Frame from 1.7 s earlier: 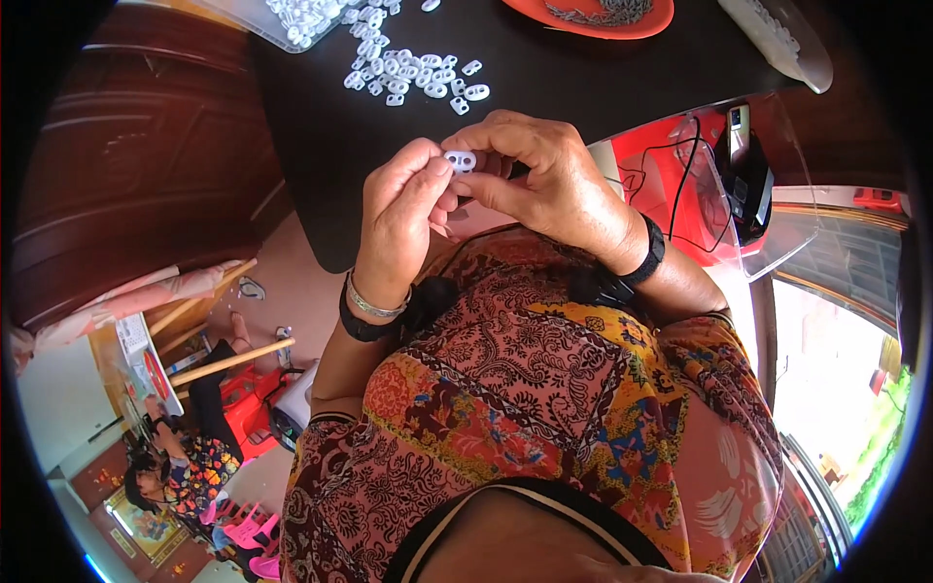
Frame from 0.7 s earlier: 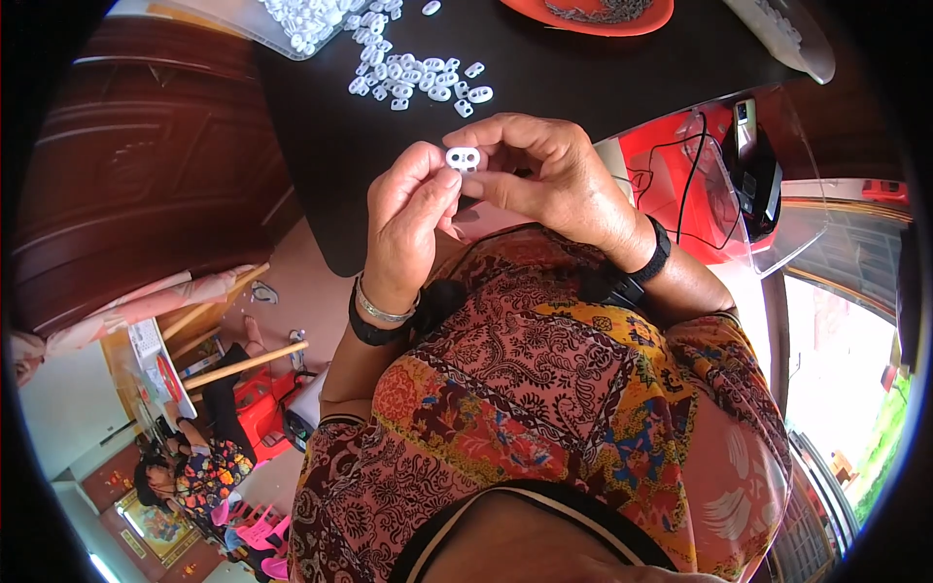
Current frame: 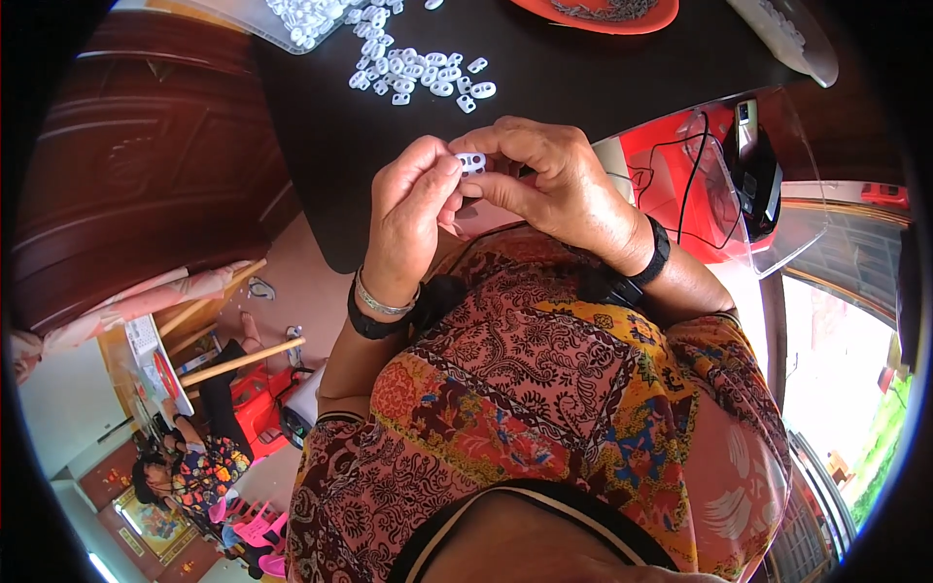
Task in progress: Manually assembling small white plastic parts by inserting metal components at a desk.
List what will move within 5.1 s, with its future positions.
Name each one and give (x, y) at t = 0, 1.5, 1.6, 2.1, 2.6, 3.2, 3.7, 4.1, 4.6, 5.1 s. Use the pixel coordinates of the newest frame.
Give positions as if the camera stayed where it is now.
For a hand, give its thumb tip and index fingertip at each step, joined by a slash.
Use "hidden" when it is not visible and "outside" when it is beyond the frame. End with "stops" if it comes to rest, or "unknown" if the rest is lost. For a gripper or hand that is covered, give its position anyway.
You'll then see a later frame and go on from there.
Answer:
white two-hole plastic insert: hidden hidden hidden hidden hidden (423, 37) (436, 153) (457, 156) stops
left hand: (450, 152)/(459, 183) (372, 165)/(394, 186) (371, 171)/(391, 191) (366, 178)/(388, 197) (387, 181)/(403, 195) (392, 178)/(408, 190) (439, 156)/(455, 171) stops

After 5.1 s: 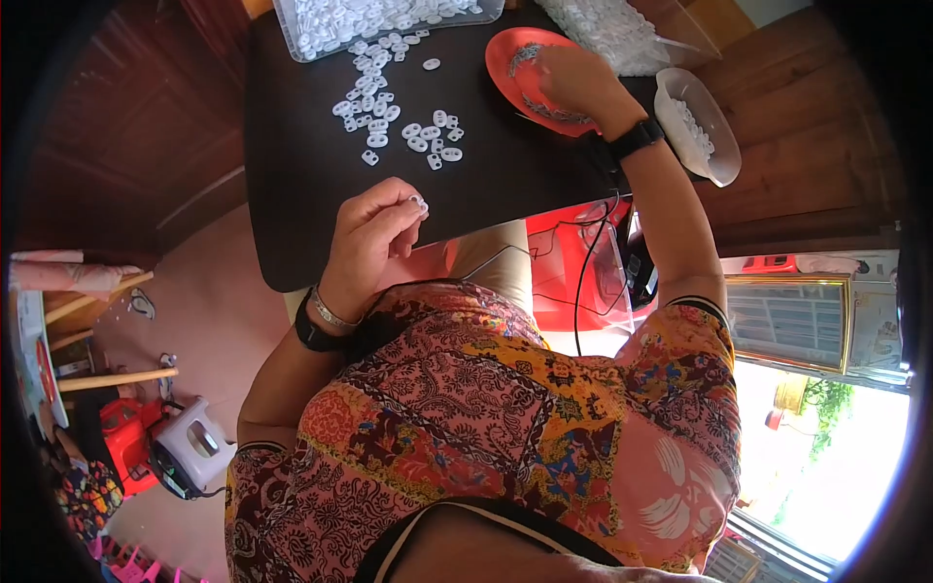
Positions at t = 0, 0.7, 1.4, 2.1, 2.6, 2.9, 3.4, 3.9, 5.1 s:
white two-hole plastic insert: (418, 204) (410, 195) (399, 202) (391, 199) (389, 195) (391, 197) (391, 199) (390, 198) (393, 219)
left hand: (411, 202)/(422, 219) (406, 193)/(418, 212) (395, 198)/(403, 220) (388, 201)/(391, 222) (386, 197)/(391, 219) (390, 199)/(392, 221) (387, 199)/(387, 222) (387, 201)/(385, 223) (388, 217)/(389, 236)
right hand: (554, 72)/(553, 71) (465, 128)/(464, 138) (403, 181)/(405, 191) (398, 185)/(400, 189) (404, 172)/(400, 189) (402, 173)/(399, 190) (399, 179)/(403, 193) (398, 178)/(402, 192) (397, 200)/(397, 205)

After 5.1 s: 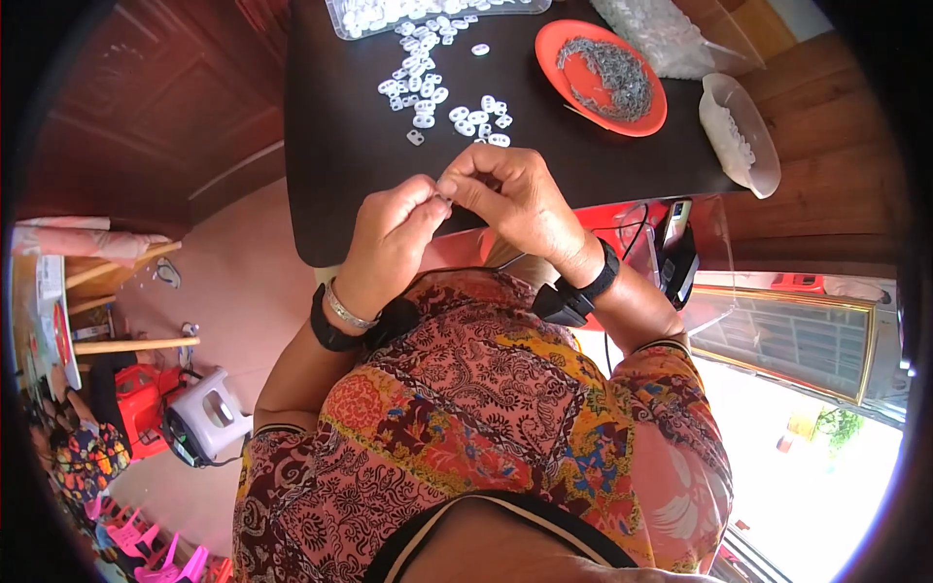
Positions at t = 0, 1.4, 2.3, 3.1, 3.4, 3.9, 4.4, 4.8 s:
white two-hole plastic insert: (443, 200) (468, 173) (478, 184) (478, 193) (483, 192) hidden hidden hidden
white oval plastic shell: (480, 50) (499, 133) (498, 161) (493, 182) (497, 180) (502, 189) (487, 199) (480, 195)
left hand: (439, 197)/(438, 217) (465, 171)/(465, 198) (474, 183)/(467, 208) (472, 166)/(482, 197) (474, 164)/(479, 196) (471, 175)/(462, 215) (454, 179)/(460, 216) (454, 181)/(459, 212)
right hand: (450, 181)/(449, 186) (513, 129)/(498, 124) (504, 164)/(493, 152) (481, 205)/(486, 174) (473, 207)/(486, 168) (480, 211)/(490, 177) (473, 215)/(474, 191) (463, 213)/(467, 182)

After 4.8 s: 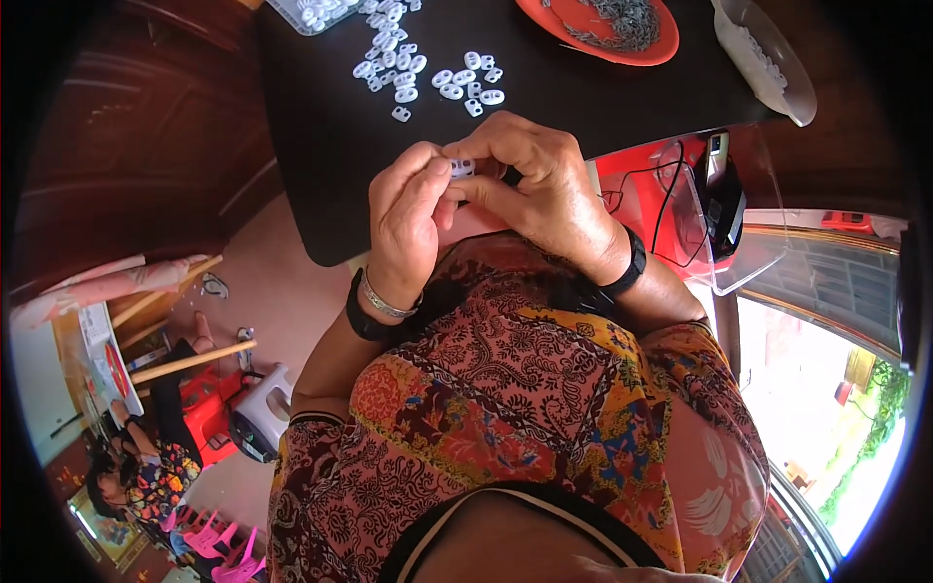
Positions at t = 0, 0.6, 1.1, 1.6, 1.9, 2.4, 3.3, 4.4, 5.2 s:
white two-hole plastic insert: hidden hidden hidden hidden hidden (425, 161) (450, 178) (449, 167) (450, 167)
left hand: (438, 156)/(453, 187) (430, 169)/(450, 197) (368, 162)/(395, 179) (382, 173)/(402, 187) (384, 172)/(402, 188) (419, 166)/(439, 183) (440, 176)/(452, 191) (439, 165)/(450, 181) (444, 169)/(452, 187)

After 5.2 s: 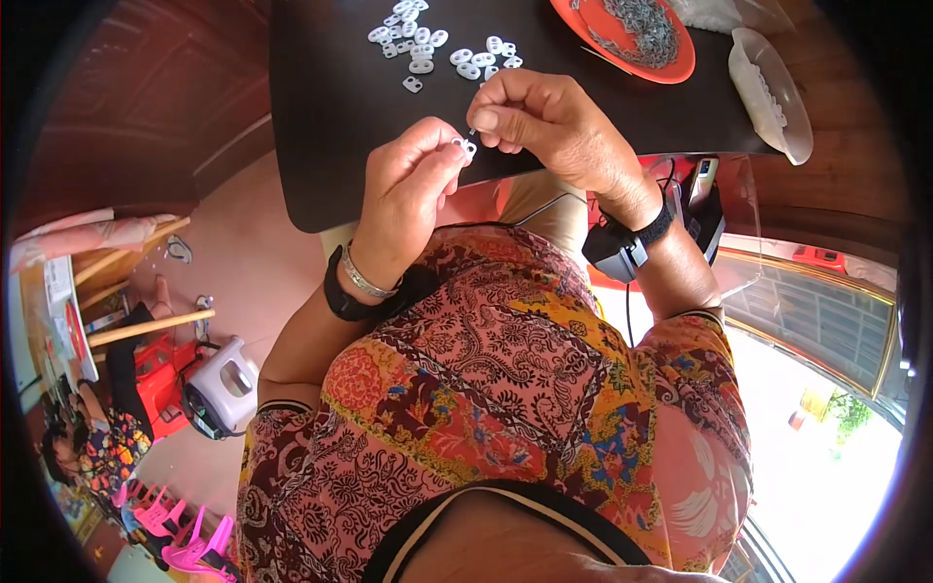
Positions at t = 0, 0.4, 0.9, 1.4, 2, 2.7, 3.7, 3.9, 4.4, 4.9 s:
white two-hole plastic insert: (465, 149) (467, 148) (467, 148) (406, 136) (415, 139) (436, 126) (419, 138) (424, 144) (429, 144) (437, 141)
small metal spring: (472, 133) (470, 140) (439, 130) (408, 121) (417, 123) (438, 114) (422, 123) (428, 130) (432, 133) hidden
white oval plastic shell: (494, 45) (494, 45) (494, 45) (494, 45) (477, 68) (453, 102) (445, 110) (443, 115) (442, 121) (442, 125)
left hand: (460, 149)/(463, 169) (459, 149)/(460, 168) (457, 144)/(460, 168) (396, 133)/(412, 152) (403, 135)/(420, 154) (415, 124)/(436, 137) (410, 134)/(420, 149) (417, 139)/(424, 156) (420, 143)/(425, 160) (428, 134)/(436, 152)
right hand: (481, 116)/(476, 126) (476, 131)/(473, 134) (477, 136)/(476, 136) (510, 35)/(496, 19) (505, 46)/(496, 35) (461, 109)/(442, 86) (465, 111)/(452, 103) (463, 117)/(451, 108) (460, 131)/(449, 115) (445, 152)/(447, 128)

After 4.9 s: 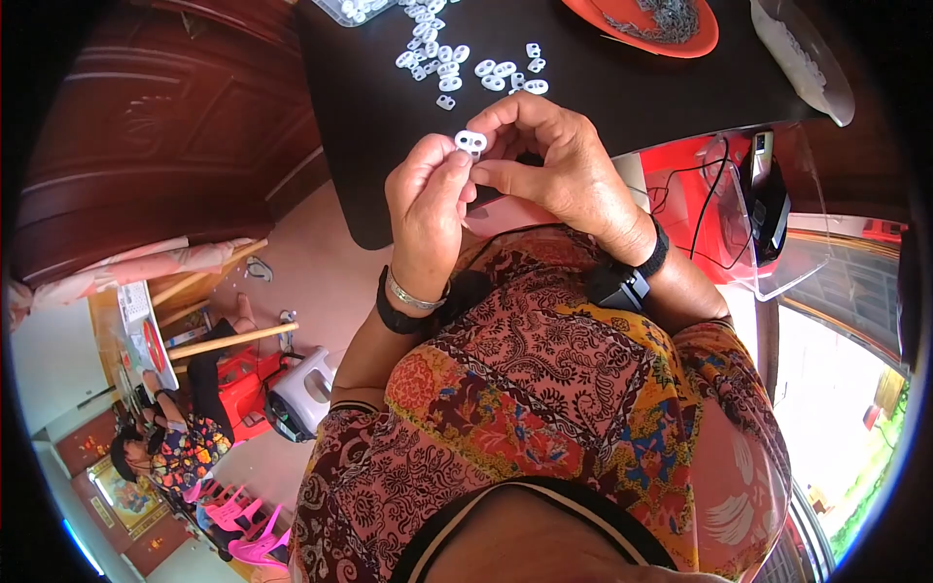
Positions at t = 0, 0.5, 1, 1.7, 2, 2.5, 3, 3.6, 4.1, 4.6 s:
white oval plastic shell: (471, 141) (474, 149) (478, 160) (461, 171) hidden hidden hidden hidden hidden hidden
left hand: (461, 151)/(473, 167) (461, 139)/(479, 164) (454, 148)/(464, 192) (439, 160)/(455, 196) (420, 168)/(449, 185) (428, 160)/(449, 180) (425, 169)/(445, 179) (425, 167)/(447, 183) (447, 179)/(465, 195) unknown
right hand: (480, 166)/(478, 143) (479, 180)/(472, 138) (479, 183)/(469, 148) (464, 184)/(455, 162) outside outside (609, 19)/(604, 16) outside (580, 13)/outside (539, 46)/(546, 41)

